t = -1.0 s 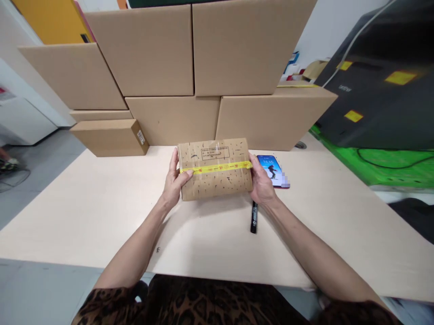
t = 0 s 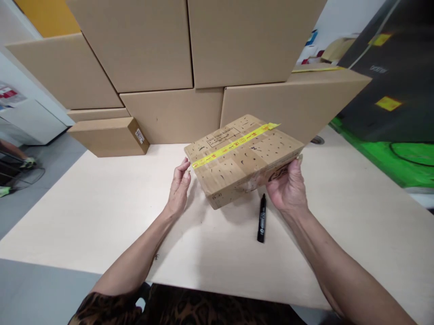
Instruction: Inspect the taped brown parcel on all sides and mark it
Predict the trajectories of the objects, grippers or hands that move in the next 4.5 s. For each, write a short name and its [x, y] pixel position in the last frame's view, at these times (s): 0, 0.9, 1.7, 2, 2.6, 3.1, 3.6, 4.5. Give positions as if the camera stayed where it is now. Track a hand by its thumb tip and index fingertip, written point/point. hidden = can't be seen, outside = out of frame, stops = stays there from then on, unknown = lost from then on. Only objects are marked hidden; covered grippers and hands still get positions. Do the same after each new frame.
brown parcel with yellow tape: [241, 160] [224, 161] [239, 170] [244, 167] [232, 158] [232, 156] [236, 166] [211, 179]
left hand: [189, 172]/[191, 163] [205, 212]/[179, 152] [188, 165]/[206, 179] [189, 167]/[207, 179] unknown
right hand: [293, 156]/[280, 151] [272, 157]/[259, 165] [290, 163]/[258, 157] [296, 157]/[263, 155] [260, 164]/[255, 161] [253, 170]/[250, 157] [250, 173]/[250, 162] [233, 199]/[227, 167]

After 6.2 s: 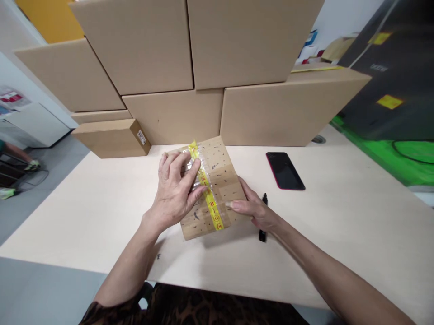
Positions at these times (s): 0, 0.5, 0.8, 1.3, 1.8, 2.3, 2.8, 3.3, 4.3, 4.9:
brown parcel with yellow tape: [207, 188] [206, 191] [207, 190] [208, 193] [230, 156] [238, 175] [235, 167] [223, 150] [226, 171] [225, 175]
left hand: [203, 187]/[204, 159] [199, 177]/[183, 134] [198, 182]/[201, 151] [194, 187]/[199, 162] [201, 184]/[174, 150] [207, 192]/[201, 161] [216, 200]/[193, 160] [222, 201]/[167, 159] [209, 202]/[184, 161] [190, 179]/[191, 153]

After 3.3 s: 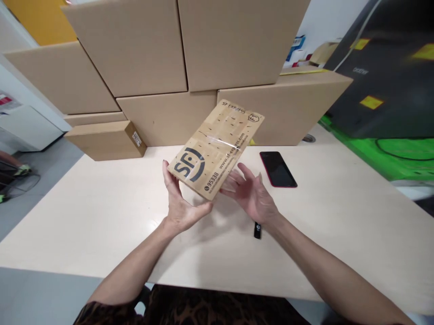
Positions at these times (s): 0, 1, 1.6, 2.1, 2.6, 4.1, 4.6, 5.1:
brown parcel with yellow tape: [217, 150] [221, 170] [220, 175] [218, 186] [229, 166] [221, 168] [229, 164] [227, 174]
left hand: [217, 200]/[162, 160] [205, 202]/[179, 162] [186, 180]/[187, 154] [190, 183]/[191, 155] [196, 185]/[189, 160] unknown
right hand: [254, 172]/[235, 163] [241, 179]/[232, 175] [239, 191]/[228, 167] [235, 189]/[233, 167] [246, 172]/[245, 163] [231, 195]/[234, 163] [225, 191]/[272, 153] [252, 168]/[260, 157]

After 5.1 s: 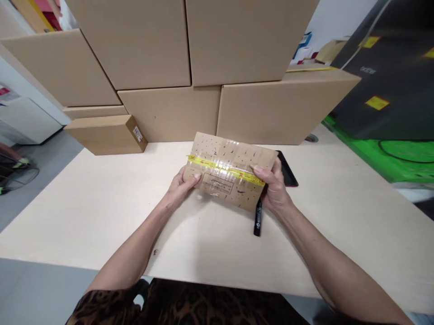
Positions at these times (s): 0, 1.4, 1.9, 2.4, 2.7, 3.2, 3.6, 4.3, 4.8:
brown parcel with yellow tape: [229, 172] [221, 153] [220, 162] [225, 167] [228, 170] [221, 172] [212, 169] [230, 161] [233, 159]
right hand: [254, 166]/[262, 155] [244, 179]/[259, 148] [251, 180]/[263, 155] [260, 171]/[263, 152] [281, 160]/[264, 152] [266, 161]/[257, 154] [261, 169]/[248, 154] [273, 159]/[259, 148] [279, 158]/[262, 152]

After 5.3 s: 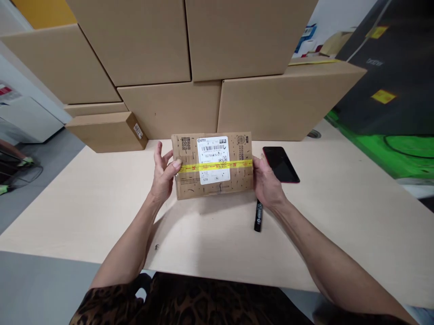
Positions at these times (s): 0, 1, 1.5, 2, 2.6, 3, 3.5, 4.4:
brown parcel with yellow tape: [214, 165] [241, 167] [236, 158] [234, 154] [228, 155] [232, 152] [222, 155] [217, 146]
left hand: [180, 161]/[160, 139] [208, 194]/[211, 160] [216, 194]/[184, 147] [201, 167]/[202, 158] [193, 161]/[198, 158] [196, 171]/[197, 154] [190, 169]/[183, 151] [190, 179]/[175, 150]

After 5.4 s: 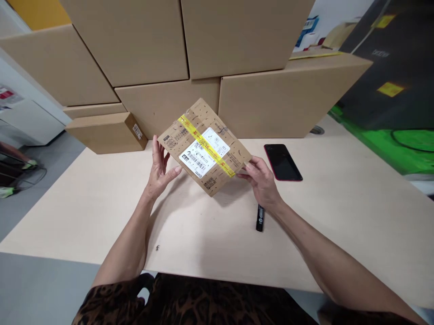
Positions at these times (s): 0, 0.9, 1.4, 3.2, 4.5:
brown parcel with yellow tape: [205, 147] [214, 168] [221, 170] [215, 175] [227, 162]
left hand: [181, 172]/[155, 133] [184, 164]/[183, 147] [188, 169]/[178, 153] [218, 197]/[242, 186] [199, 177]/[197, 160]
right hand: [245, 164]/[242, 157] [241, 177]/[231, 158] [266, 155]/[253, 148] unknown

